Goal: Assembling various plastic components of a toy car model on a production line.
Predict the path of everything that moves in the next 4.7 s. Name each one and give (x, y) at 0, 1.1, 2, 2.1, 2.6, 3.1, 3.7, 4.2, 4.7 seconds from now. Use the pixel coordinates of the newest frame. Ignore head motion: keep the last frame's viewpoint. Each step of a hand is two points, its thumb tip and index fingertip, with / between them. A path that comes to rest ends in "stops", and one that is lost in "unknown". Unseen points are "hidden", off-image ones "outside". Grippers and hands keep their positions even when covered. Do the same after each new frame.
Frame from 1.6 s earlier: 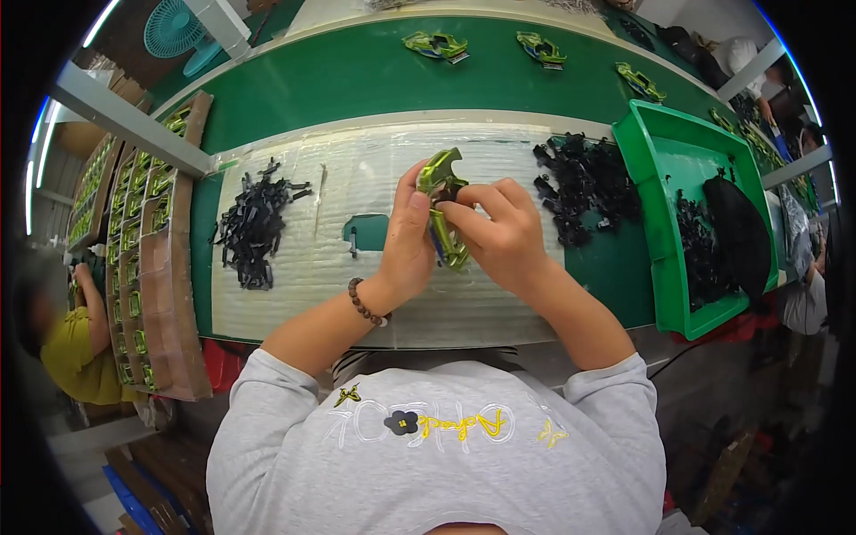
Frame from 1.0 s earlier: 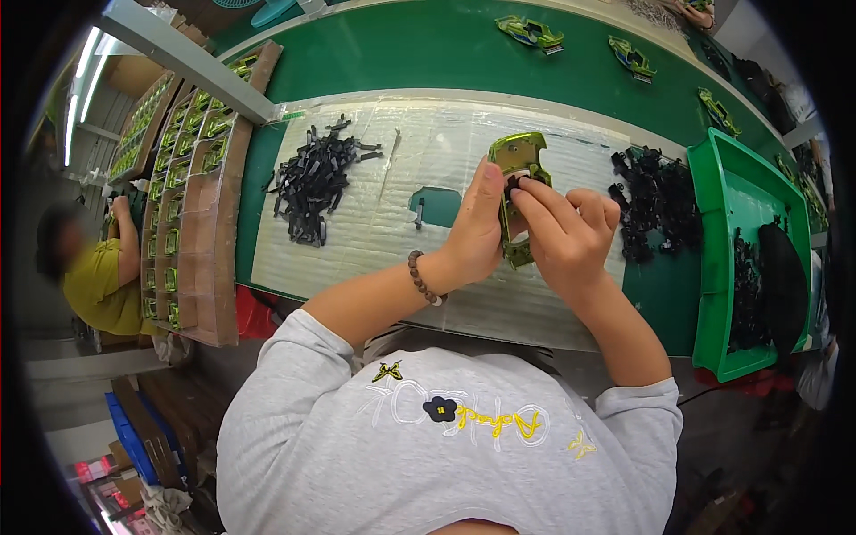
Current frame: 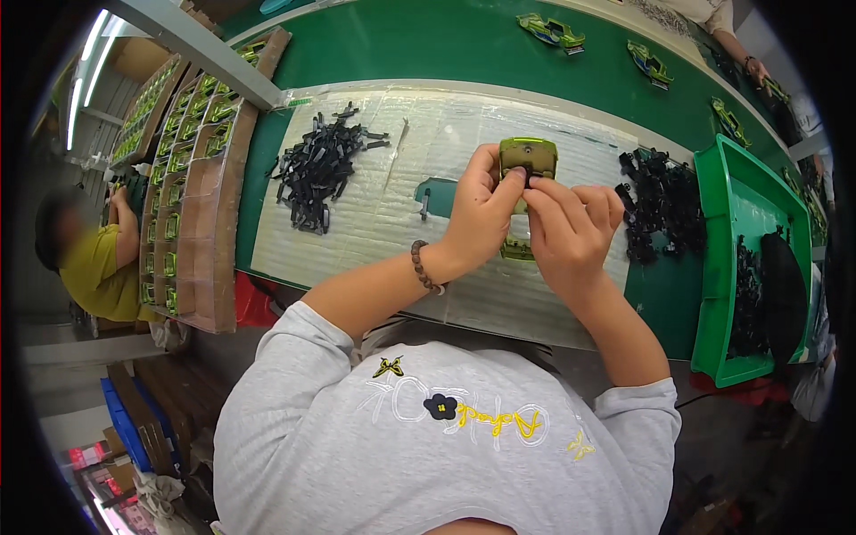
green toy car shell: (526, 195) (452, 26) (510, 29) stops
green toy car shell: hidden hidden (224, 137) (224, 137) (220, 123) (297, 149) (505, 172) (531, 189) (531, 196)
black plastic insert: hidden hidden hidden hidden (628, 256) (558, 197) (565, 194) (538, 182) (531, 185)
left hand: (520, 171)/(524, 154) (407, 33)/(411, 25) (194, 194)/(193, 184) (201, 183)/(200, 172) (208, 131)/(214, 133) (304, 191)/(282, 178) (504, 166)/(486, 154) (498, 138)/(544, 154) (515, 163)/(537, 154)
right hand: (541, 205)/(538, 183) (587, 165)/(598, 138) (644, 260)/(647, 243) (644, 259)/(646, 242) (639, 265)/(627, 231) (566, 201)/(554, 173) (581, 209)/(570, 198) (552, 214)/(538, 195) (544, 216)/(532, 192)

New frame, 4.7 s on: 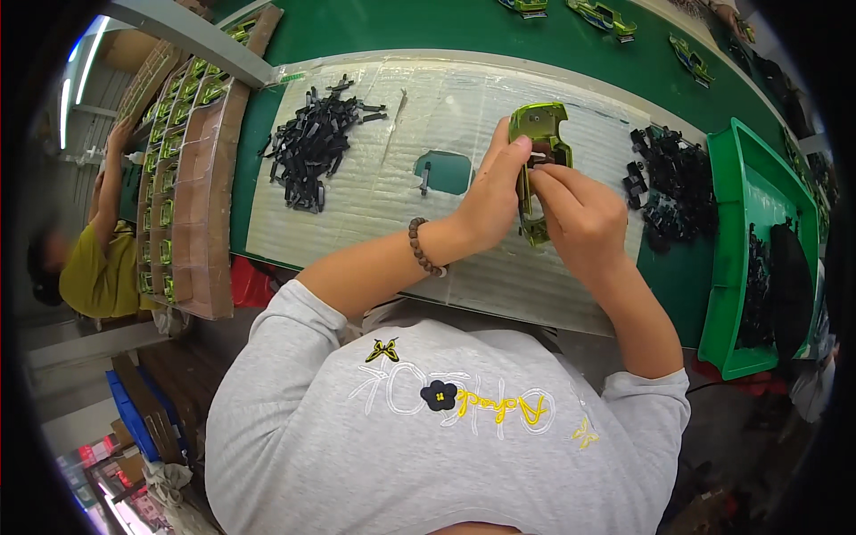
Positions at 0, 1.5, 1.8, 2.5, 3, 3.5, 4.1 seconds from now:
green toy car shell: (539, 171) (549, 184) (505, 65) outside outside stops
green toy car shell: (211, 93) (211, 93) (211, 93) (211, 93) (211, 93) (230, 87) (296, 153)
black plastic insert: (539, 159) (551, 163) (509, 47) hidden hidden hidden hidden
black plastic insert: hidden hidden hidden (613, 206) (576, 184) (568, 166) (544, 184)
left hand: (522, 136)/(545, 127) (542, 165)/(546, 134) (501, 36)/(498, 15) outside (228, 127)/(227, 123) (230, 81)/(226, 92) (298, 159)/(295, 153)
right hand: (553, 193)/(540, 168) (557, 157)/(551, 135) (580, 161)/(595, 120) (609, 225)/(623, 213) (588, 191)/(583, 180) (570, 178)/(569, 163) (551, 197)/(548, 178)

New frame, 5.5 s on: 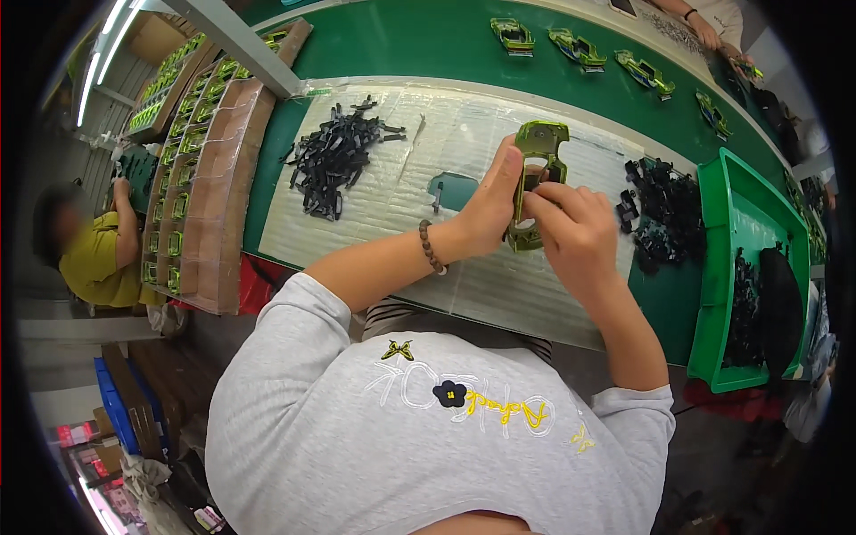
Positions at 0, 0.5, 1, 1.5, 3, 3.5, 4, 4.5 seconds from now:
green toy car shell: (536, 185) (539, 194) (529, 196) (524, 193) (526, 203) (532, 209) (551, 166) (451, 31)
black plastic insert: (540, 178) (538, 177) (532, 174) (535, 181) (529, 184) (533, 183) (561, 155) hidden
left hand: (502, 138)/(546, 152) (517, 163)/(542, 151) (513, 169)/(530, 163) (521, 177)/(525, 162) (520, 176)/(521, 158) (524, 185)/(521, 164) (546, 137)/(542, 118) (441, 19)/(432, 26)
right hand: (544, 215)/(534, 193) (544, 212)/(536, 188) (543, 206)/(531, 186) (534, 212)/(530, 190) (538, 203)/(541, 188) (537, 178)/(528, 166) (568, 168)/(566, 149) (614, 189)/(624, 170)

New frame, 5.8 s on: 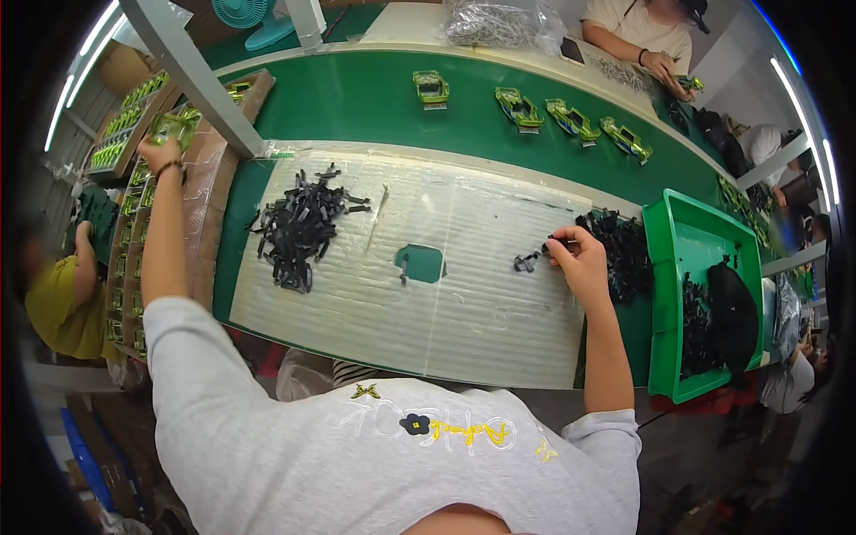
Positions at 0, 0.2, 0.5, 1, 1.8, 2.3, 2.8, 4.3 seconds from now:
green toy car shell: (171, 130) (132, 223) (297, 204) (464, 233) (476, 305) (486, 294) (484, 299) (487, 287)
black plastic insert: (551, 246) (564, 247) (562, 254) (547, 262) (508, 293) (486, 288) (479, 289) (484, 279)
left hand: (171, 135)/(148, 137) (134, 223)/(118, 218) (306, 204)/(299, 156) (442, 197)/(481, 205) (483, 234)/(516, 256) (473, 224)/(507, 292) (479, 232)/(500, 300) (477, 229)/(508, 276)
right hand: (550, 242)/(553, 237) (559, 250)/(561, 235) (555, 260)/(555, 243) (568, 266)/(564, 249) (530, 296)/(521, 293) (511, 304)/(496, 293) (505, 306)/(488, 297) (499, 305)/(493, 289)

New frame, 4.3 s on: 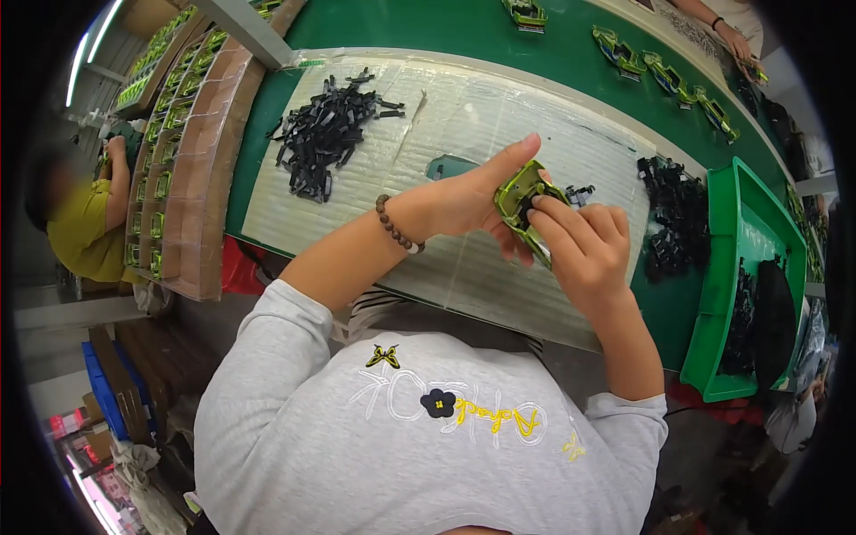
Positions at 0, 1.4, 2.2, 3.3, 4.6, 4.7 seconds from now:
green toy car shell: (534, 211) (574, 210) (407, 68) (504, 195) (492, 1) (492, 1)
black plastic insert: (531, 202) (566, 193) (367, 61) (496, 180) hidden hidden
left hand: (531, 140)/(559, 206) (552, 194)/(548, 188) (344, 54)/(363, 49) (478, 117)/(506, 143) (215, 254)/(203, 236) (204, 271)/(198, 257)
right hand: (544, 236)/(540, 215) (567, 186)/(570, 161) (422, 128)/(420, 127) (516, 137)/(507, 133) (570, 80)/(563, 83) (617, 136)/(610, 134)

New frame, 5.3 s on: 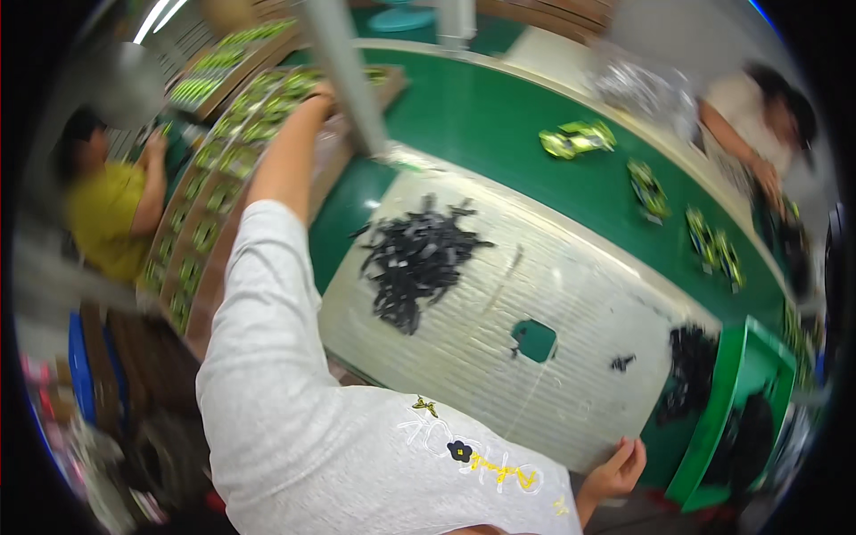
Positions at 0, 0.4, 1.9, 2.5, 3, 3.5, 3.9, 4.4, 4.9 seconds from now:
green toy car shell: (374, 76) (332, 41) (568, 308) (561, 322) (558, 319) (550, 315) (480, 224) (544, 312) (547, 317)
black plastic insert: (622, 362) (622, 362) (586, 326) (576, 318) (574, 322) (565, 309) (479, 210) (562, 320) (562, 325)
small black plastic strip: (518, 346) (518, 346) hidden hidden hidden hidden (514, 345) (584, 309) (562, 292)
left hand: (336, 90)/(337, 87) (320, 49)/(316, 48) (560, 277)/(592, 272) (564, 312)/(577, 294) (569, 310)/(578, 290) (562, 303)/(569, 287) (465, 202)/(472, 192) (552, 294)/(561, 274) (557, 300)/(560, 282)
right hand: (629, 445)/(636, 439) (619, 435)/(625, 430) (584, 350)/(581, 335) (571, 341)/(575, 333) (569, 326)/(597, 288) (571, 299)/(568, 284) (529, 340)/(519, 327) (593, 320)/(589, 307) (584, 299)/(576, 284)

